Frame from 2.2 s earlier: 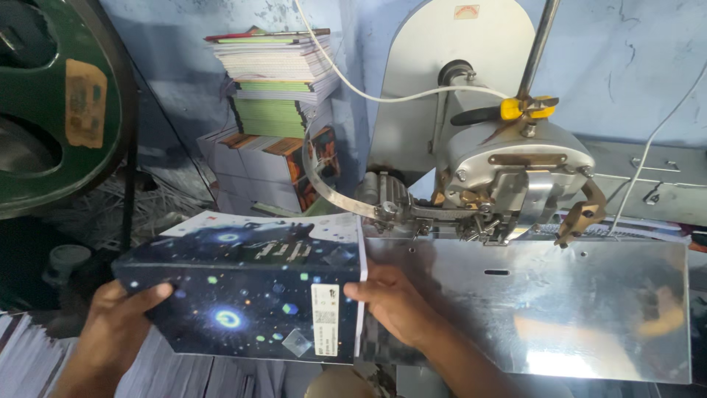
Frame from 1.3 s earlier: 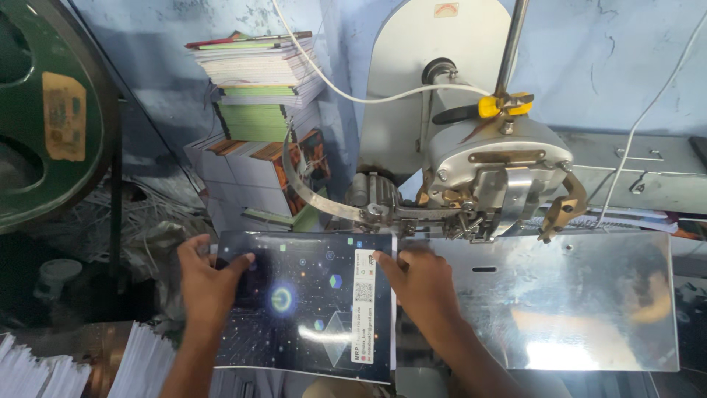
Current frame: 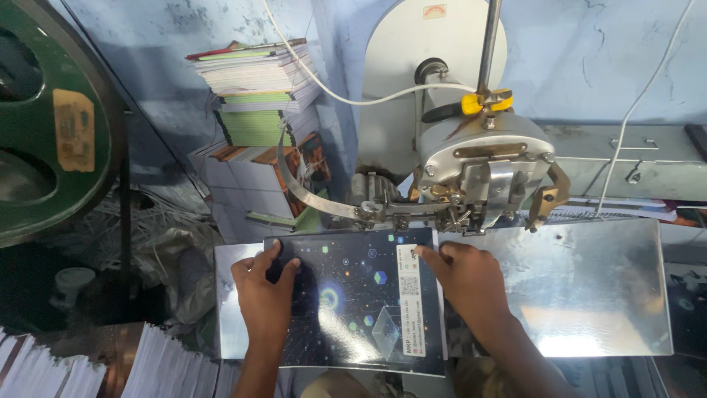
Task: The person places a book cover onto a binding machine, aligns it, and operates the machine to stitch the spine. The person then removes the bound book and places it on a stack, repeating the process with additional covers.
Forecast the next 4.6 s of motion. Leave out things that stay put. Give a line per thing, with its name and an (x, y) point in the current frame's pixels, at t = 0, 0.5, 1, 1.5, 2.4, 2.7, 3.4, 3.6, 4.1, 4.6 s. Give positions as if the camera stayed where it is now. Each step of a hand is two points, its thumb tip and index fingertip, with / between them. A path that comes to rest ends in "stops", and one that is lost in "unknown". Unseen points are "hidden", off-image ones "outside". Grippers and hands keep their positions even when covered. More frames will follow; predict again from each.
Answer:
dark blue and white notebook: (353, 300) (374, 300) (400, 299) (417, 295) (421, 295) (423, 297) (432, 296) (437, 295) (450, 296) (469, 296)
left hand: (296, 264)/(274, 245) (315, 263)/(293, 244) (339, 261)/(317, 242) (356, 261)/(335, 242) (361, 262)/(338, 243) (363, 262)/(340, 242) (372, 265)/(351, 242) (376, 265)/(355, 242) (387, 264)/(366, 241) (407, 265)/(385, 239)
right hand: (421, 250)/(447, 273) (444, 251)/(468, 276) (470, 250)/(493, 276) (490, 253)/(518, 264) (494, 257)/(496, 228) (496, 257)/(496, 226) (502, 254)/(504, 223) (506, 259)/(499, 221) (497, 263)/(494, 222) (512, 254)/(510, 220)

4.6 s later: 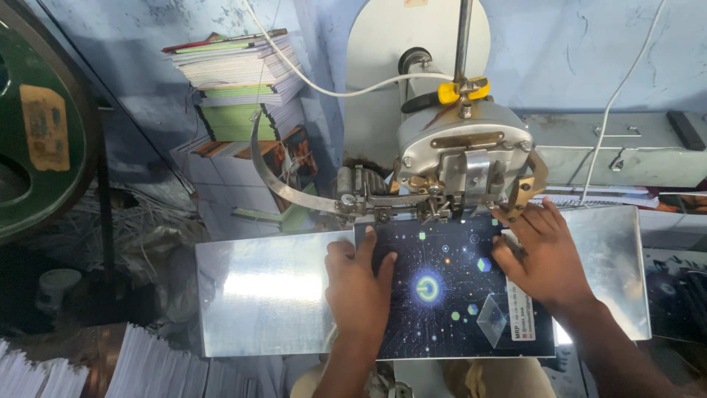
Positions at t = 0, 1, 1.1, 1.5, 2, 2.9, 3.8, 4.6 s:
dark blue and white notebook: (454, 289) (468, 287) (469, 286) (471, 287) (494, 284) (507, 283) (529, 283) (530, 282)
left hand: (391, 259)/(369, 232) (407, 263)/(383, 228) (407, 262)/(383, 230) (408, 263)/(385, 230) (433, 261)/(409, 225) (440, 266)/(418, 230) (461, 268)/(438, 231) (463, 267)/(439, 231)
right hand: (497, 245)/(495, 210) (513, 241)/(514, 219) (514, 241)/(516, 219) (513, 241)/(516, 218) (504, 239)/(496, 206) (494, 240)/(492, 208) (516, 240)/(519, 217) (516, 238)/(519, 219)

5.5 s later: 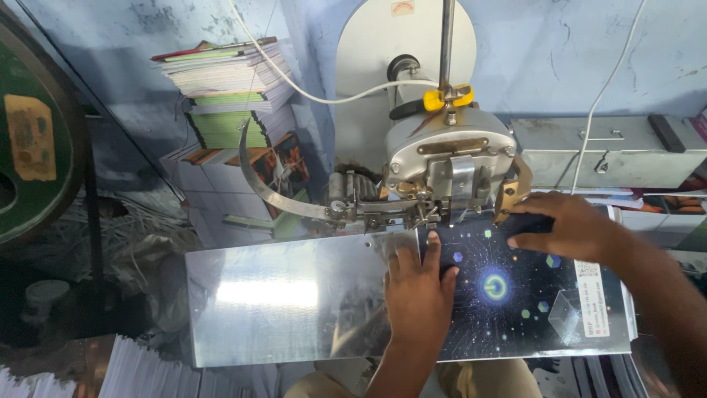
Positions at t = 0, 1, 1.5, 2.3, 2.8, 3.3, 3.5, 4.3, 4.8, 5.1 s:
dark blue and white notebook: (524, 285) (568, 280) (600, 282) (701, 277) outside outside outside (666, 230) (691, 243) outside
left hand: (456, 273)/(433, 236) (494, 294)/(475, 248) (516, 304)/(493, 248) (632, 307)/(571, 230) outside/(685, 216) (687, 253)/(690, 244) (656, 249)/(665, 244) (591, 224)/(592, 210) (588, 228)/(591, 218) (617, 248)/(614, 237)
right hand: (510, 248)/(515, 208) (570, 247)/(569, 211) (613, 249)/(614, 225) outside outside outside (683, 338)/(685, 277) (687, 327)/outside (687, 359)/(695, 324) (696, 376)/(702, 361)

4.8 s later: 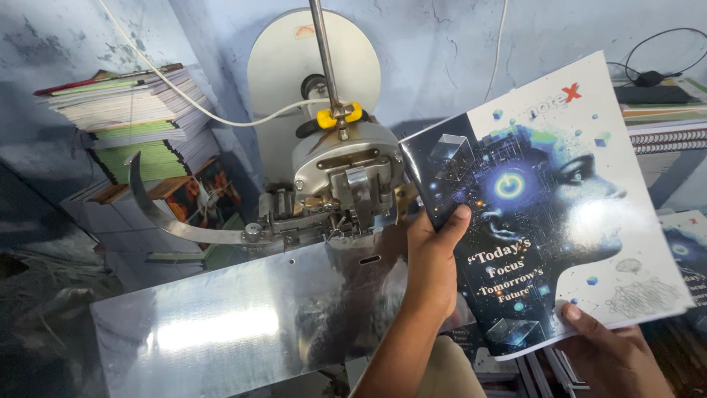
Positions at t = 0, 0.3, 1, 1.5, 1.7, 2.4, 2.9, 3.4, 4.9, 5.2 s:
dark blue and white notebook: (539, 208) (563, 217) (616, 258) (604, 303) (560, 328) (500, 334) (481, 337) (481, 337) hidden hidden
left hand: (465, 207)/(470, 198) (492, 221)/(492, 212) (443, 248)/(450, 244) (444, 248)/(450, 245) (445, 249)/(450, 246) (445, 250)/(451, 247) (447, 252)/(453, 248) (445, 253)/(451, 247) (322, 302)/(288, 266) (297, 314)/(271, 283)
right hand: (569, 307)/(576, 275) (584, 320)/(588, 306) (622, 350)/(628, 334) (595, 381)/(600, 358) (568, 367)/(581, 356) (517, 393)/(508, 362) (535, 339)/(531, 325) (535, 254)/(540, 245) (399, 266)/(413, 227) (373, 282)/(371, 250)

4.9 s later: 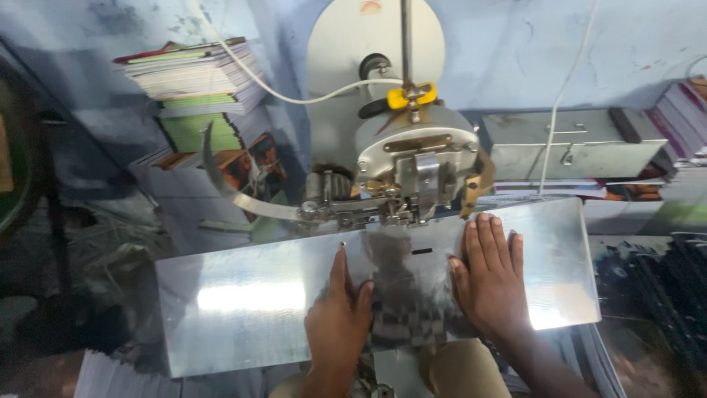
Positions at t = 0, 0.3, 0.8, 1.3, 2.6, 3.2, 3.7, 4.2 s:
left hand: (369, 289)/(337, 249) (343, 297)/(319, 263) (326, 323)/(300, 288) (307, 338)/(292, 300) outside outside unknown
right hand: (454, 262)/(473, 223) (424, 275)/(426, 242) (371, 287)/(349, 260) (313, 278)/(290, 252) (265, 271)/(273, 241) (271, 268)/(279, 238) stops

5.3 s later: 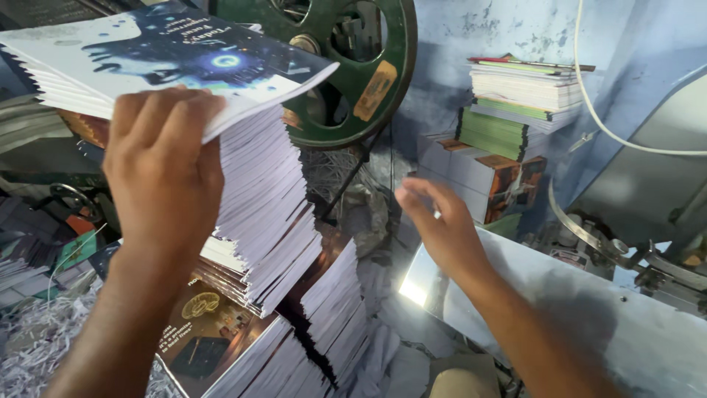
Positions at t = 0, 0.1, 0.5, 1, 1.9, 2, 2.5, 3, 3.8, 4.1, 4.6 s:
dark blue and white notebook: (171, 61) (169, 62) (179, 85) (260, 114) (435, 165) (441, 173) (478, 193) (490, 217) (522, 290) (532, 319) (553, 325)
left hand: (210, 115)/(213, 107) (209, 132)/(216, 108) (247, 161)/(257, 139) (274, 233)/(292, 185) (391, 186)/(387, 168) (398, 187)/(395, 171) (428, 203)/(427, 179) (441, 215)/(444, 194) (488, 264)/(499, 248) (508, 285)/(517, 274) (540, 286)/(557, 251)
right hand: (403, 196)/(402, 185) (392, 174)/(381, 174) (325, 120)/(288, 150) (345, 167)/(336, 163) (446, 250)/(445, 229) (451, 254)/(453, 233) (528, 300)/(522, 270) (544, 287)/(532, 264) (628, 351)/(591, 316) (614, 372)/(595, 331) (610, 383)/(605, 352)

